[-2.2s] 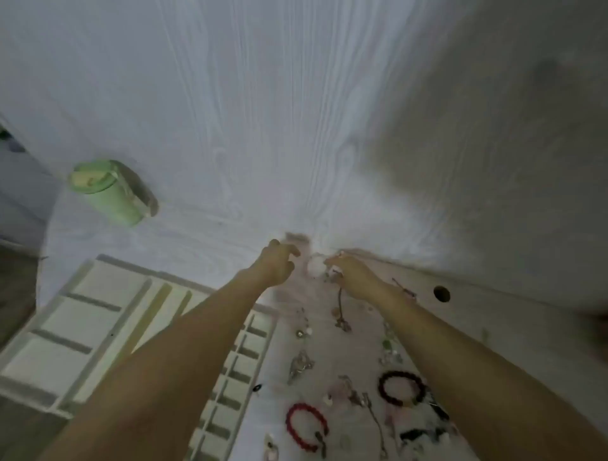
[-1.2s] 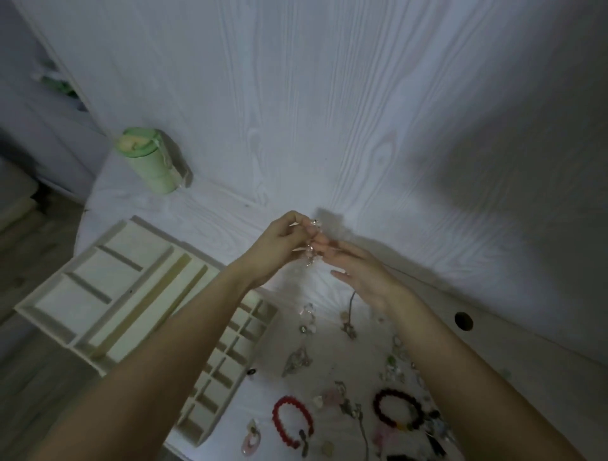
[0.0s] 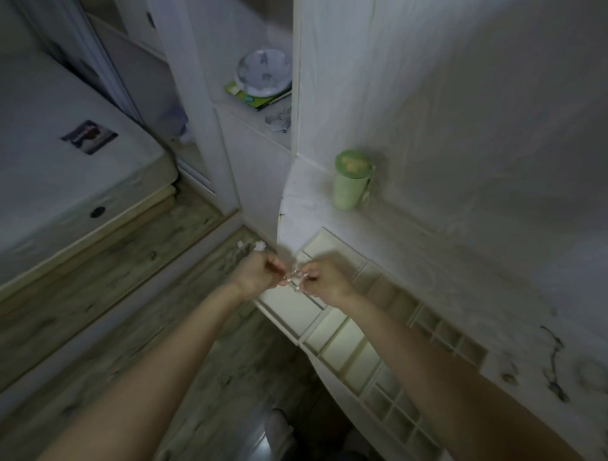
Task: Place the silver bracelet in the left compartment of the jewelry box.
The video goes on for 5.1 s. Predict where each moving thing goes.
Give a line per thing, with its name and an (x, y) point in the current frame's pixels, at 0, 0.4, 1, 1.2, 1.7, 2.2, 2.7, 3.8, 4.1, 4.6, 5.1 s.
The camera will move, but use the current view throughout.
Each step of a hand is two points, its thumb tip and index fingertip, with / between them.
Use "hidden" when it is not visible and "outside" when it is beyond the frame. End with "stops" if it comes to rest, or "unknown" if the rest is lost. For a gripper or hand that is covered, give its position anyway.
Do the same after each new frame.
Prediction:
silver crystal bracelet: (295, 279) (276, 294) (276, 298) (276, 298) (270, 297) (276, 297) (275, 298) (282, 300) (277, 301) stops
left hand: (280, 281)/(286, 275) (257, 285)/(263, 285) (261, 306)/(281, 299) (258, 306)/(282, 298) (255, 311)/(280, 301) (258, 308)/(279, 302) (260, 305)/(280, 301) (268, 313)/(288, 310) (265, 310)/(285, 309) (260, 309)/(284, 305) (261, 307)/(281, 305)
right hand: (303, 287)/(294, 279) (284, 293)/(279, 284) (285, 289)/(279, 277) (298, 278)/(288, 269) (282, 297)/(272, 286) (291, 283)/(281, 282) (288, 303)/(290, 296) (292, 285)/(285, 278) (288, 281)/(281, 277) (295, 297)/(283, 287) (301, 310)/(295, 302)

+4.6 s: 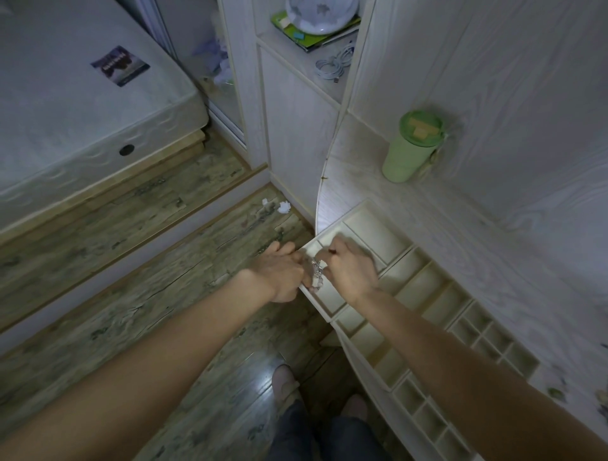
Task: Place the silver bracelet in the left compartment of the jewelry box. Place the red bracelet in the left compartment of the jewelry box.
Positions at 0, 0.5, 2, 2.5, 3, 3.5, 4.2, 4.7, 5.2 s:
left hand: (296, 280)/(320, 278) (297, 278)/(317, 278) (293, 284)/(318, 278) (286, 282)/(316, 271) (287, 286)/(312, 276) (289, 281)/(307, 274) (525, 326)/(510, 318) outside/(548, 441) outside
right hand: (331, 271)/(320, 258) (336, 286)/(331, 276) (325, 260)/(323, 264) (320, 261)/(329, 266) (332, 262)/(332, 268) (323, 253)/(328, 264) (537, 359)/(532, 341) outside outside

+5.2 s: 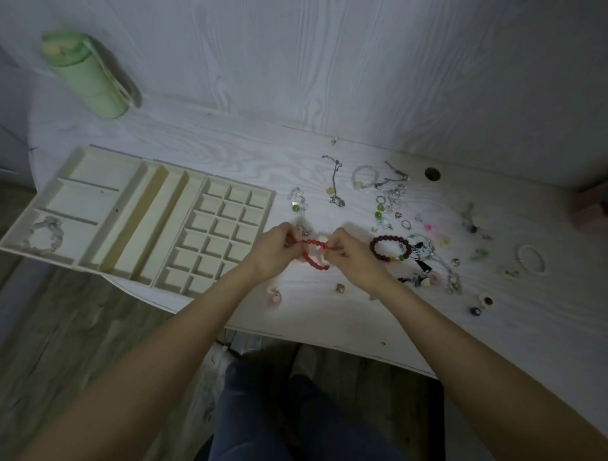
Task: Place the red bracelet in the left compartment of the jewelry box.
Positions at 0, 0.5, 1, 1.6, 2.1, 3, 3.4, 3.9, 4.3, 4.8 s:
red bead bracelet: (316, 254) (235, 212) (58, 200) (62, 197) (67, 200) (63, 202) (71, 203) (73, 204) (72, 203) (80, 205)
left hand: (303, 245)/(300, 243) (212, 206)/(221, 186) (35, 196)/(38, 195) (22, 192)/(41, 185) (28, 218)/(61, 201) (25, 219)/(61, 202) (27, 221)/(61, 205) (29, 220)/(55, 202) (37, 221)/(60, 200) (47, 218)/(74, 189)
right hand: (321, 251)/(326, 253) (253, 209)/(250, 207) (83, 184)/(79, 182) (69, 176)/(68, 179) (84, 182)/(86, 188) (51, 184)/(66, 176) (70, 187)/(77, 182) (70, 203)/(76, 197) (69, 186)/(73, 178) (95, 184)/(92, 180)

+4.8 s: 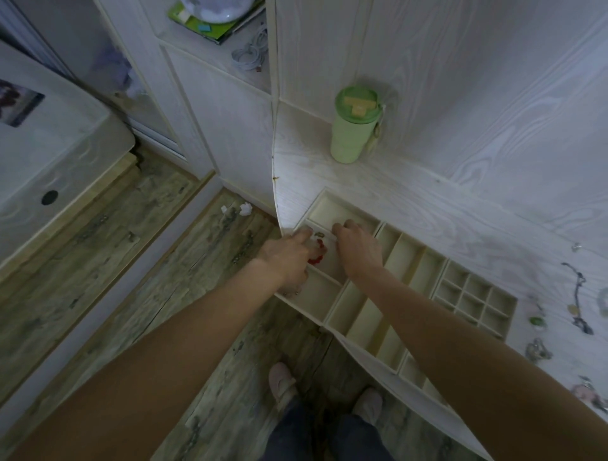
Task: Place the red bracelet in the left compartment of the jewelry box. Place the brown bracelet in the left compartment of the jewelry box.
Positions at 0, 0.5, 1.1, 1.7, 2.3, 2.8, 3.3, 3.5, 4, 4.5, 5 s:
dark brown bead bracelet: outside outside outside outside outside (585, 340) (359, 261) (344, 262) (340, 264) stops
left hand: (305, 266)/(326, 239) (307, 269)/(327, 245) (431, 260)/(420, 256) outside outside (537, 314)/(528, 271) (333, 255)/(336, 249) (327, 257)/(327, 249) (315, 264)/(321, 257) (316, 286)/(335, 276) (325, 278)/(337, 264)
right hand: (347, 240)/(339, 232) (347, 241)/(338, 230) (471, 288)/(469, 271) outside outside (537, 301)/(525, 301) (371, 249)/(368, 246) (356, 242)/(351, 244) (357, 248)/(352, 245) (357, 259)/(350, 256) (353, 271)/(345, 264)

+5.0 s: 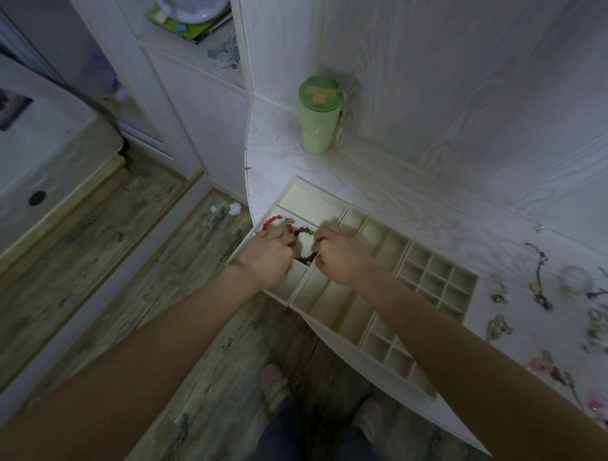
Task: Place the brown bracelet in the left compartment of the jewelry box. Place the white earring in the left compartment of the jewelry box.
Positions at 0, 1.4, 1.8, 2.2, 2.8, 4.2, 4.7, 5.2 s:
pale translucent bracelet with charm: (574, 280) (574, 280) (574, 280) (574, 280) (603, 277) (323, 197) (310, 200) (310, 198)
left hand: (289, 259)/(303, 247) (303, 230)/(310, 221) (460, 224)/(465, 220) (568, 275)/(572, 264) (603, 269)/(594, 268) (304, 192)/(319, 192) (284, 212)/(305, 197) (284, 211)/(299, 198)
right hand: (317, 252)/(311, 247) (347, 248)/(324, 231) (506, 265)/(489, 248) outside/(587, 284) outside (325, 202)/(324, 196) (329, 223)/(319, 210) (324, 220)/(309, 204)

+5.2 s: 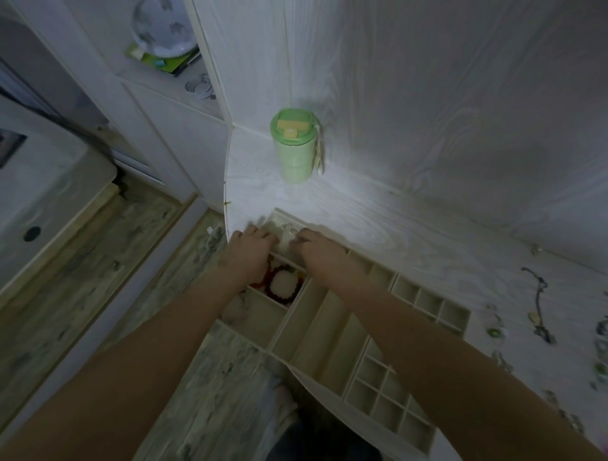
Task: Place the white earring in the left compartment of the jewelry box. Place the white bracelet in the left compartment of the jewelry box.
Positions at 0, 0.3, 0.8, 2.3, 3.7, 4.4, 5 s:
white pearl bracelet: hidden hidden hidden hidden outside outside (338, 260)
left hand: (261, 251)/(278, 234) (260, 245)/(273, 231) (256, 245)/(271, 229) (348, 259)/(356, 252) outside outside (318, 263)/(332, 248)
right hand: (303, 257)/(288, 239) (302, 257)/(288, 239) (308, 261)/(288, 240) (406, 287)/(393, 270) outside outside (355, 267)/(356, 262)

